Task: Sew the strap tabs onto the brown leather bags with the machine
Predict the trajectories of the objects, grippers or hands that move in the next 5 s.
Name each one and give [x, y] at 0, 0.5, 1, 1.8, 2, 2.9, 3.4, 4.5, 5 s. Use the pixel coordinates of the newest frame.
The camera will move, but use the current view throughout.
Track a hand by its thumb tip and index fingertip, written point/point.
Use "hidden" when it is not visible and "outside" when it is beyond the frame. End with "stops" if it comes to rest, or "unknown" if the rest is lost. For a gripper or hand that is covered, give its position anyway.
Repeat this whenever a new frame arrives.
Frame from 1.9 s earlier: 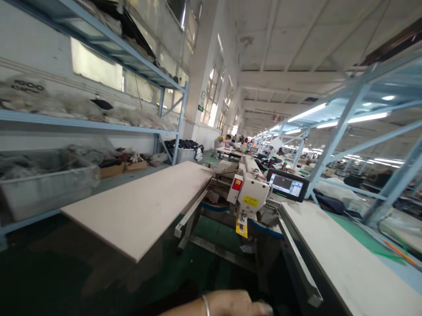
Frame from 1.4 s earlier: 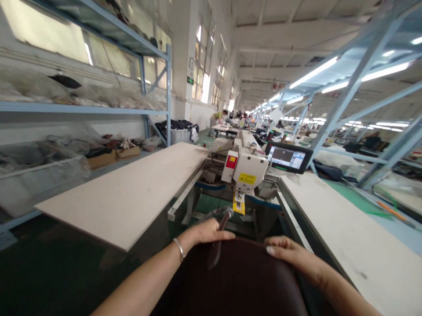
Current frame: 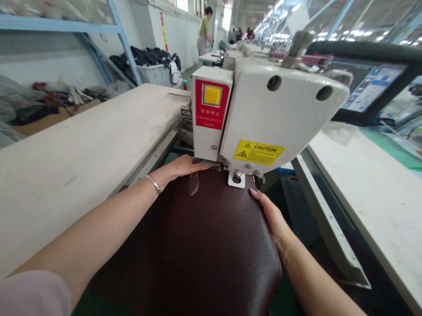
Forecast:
brown leather bag: [201, 248] [204, 246] [203, 245] [198, 245] [198, 246] [206, 244] [199, 245] [187, 306] outside
right hand: [250, 193]/[242, 189] [250, 190]/[243, 185] [248, 192]/[242, 188] [244, 192]/[242, 188] [244, 192]/[243, 186] [250, 190]/[245, 186] [243, 188]/[240, 183] [293, 290]/[288, 260] [207, 227]/[222, 234]

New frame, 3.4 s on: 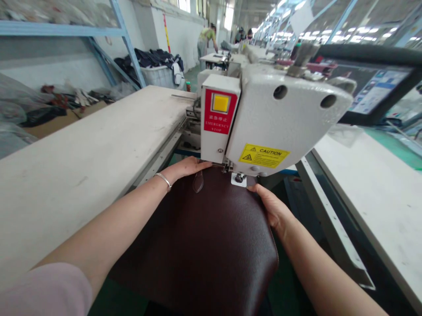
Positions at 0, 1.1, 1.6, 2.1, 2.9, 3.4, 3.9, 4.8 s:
brown leather bag: [204, 244] [193, 302] outside outside [253, 250] stops
left hand: [211, 166]/[203, 170] [229, 243]/[211, 233] [281, 296]/[270, 299] [212, 227]/[204, 224] [224, 177]/[228, 169] [223, 178]/[230, 171] [223, 177]/[230, 177] [231, 177]/[232, 179]
right hand: [247, 189]/[243, 184] [296, 289]/[292, 260] [212, 227]/[226, 234] [266, 246]/[285, 251] [267, 181]/[273, 191] [267, 182]/[274, 192] [266, 182]/[274, 193] [266, 185]/[269, 194]

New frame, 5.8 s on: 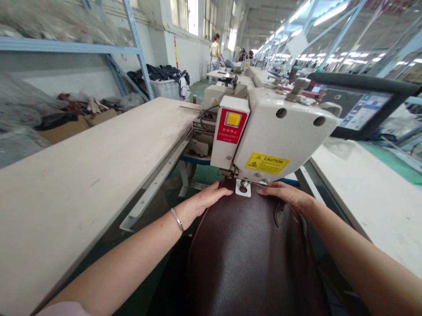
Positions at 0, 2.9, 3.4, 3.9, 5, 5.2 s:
brown leather bag: hidden [259, 271] [213, 314] [200, 265] [202, 254] [204, 253]
left hand: [233, 192]/[234, 188] [236, 272]/[219, 271] [230, 214]/[207, 220] [218, 180]/[202, 189] unknown

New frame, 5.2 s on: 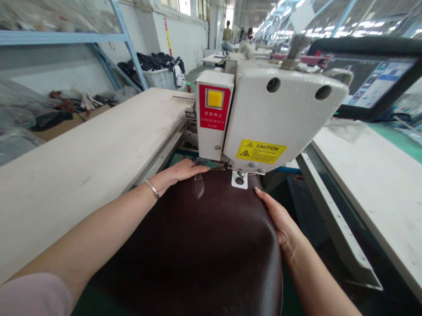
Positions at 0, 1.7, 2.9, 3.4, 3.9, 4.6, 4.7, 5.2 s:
brown leather bag: [199, 248] [202, 250] [188, 271] [196, 315] outside [243, 313] [254, 296] [261, 251]
right hand: [253, 193]/[245, 189] [253, 189]/[250, 187] [252, 234]/[252, 221] [263, 261]/[267, 239] [216, 248]/[226, 246] [257, 237]/[267, 243] [263, 226]/[273, 233] [265, 185]/[277, 194]

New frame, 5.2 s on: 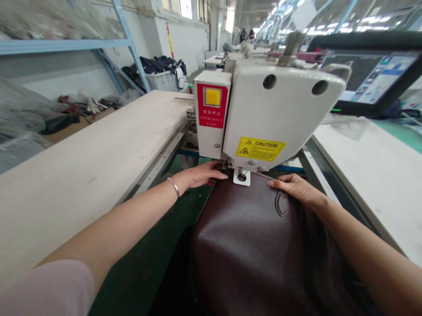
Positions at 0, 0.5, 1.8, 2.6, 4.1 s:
brown leather bag: [264, 250] [264, 243] [260, 240] [261, 249] [259, 250]
left hand: [227, 177]/[231, 168] [227, 178]/[230, 171] [229, 180]/[236, 171] [236, 192]/[227, 167] [238, 189]/[223, 169]
right hand: [267, 184]/[279, 192] [268, 181]/[279, 190] [267, 182]/[279, 190] [261, 184]/[269, 187] [261, 178]/[270, 184]

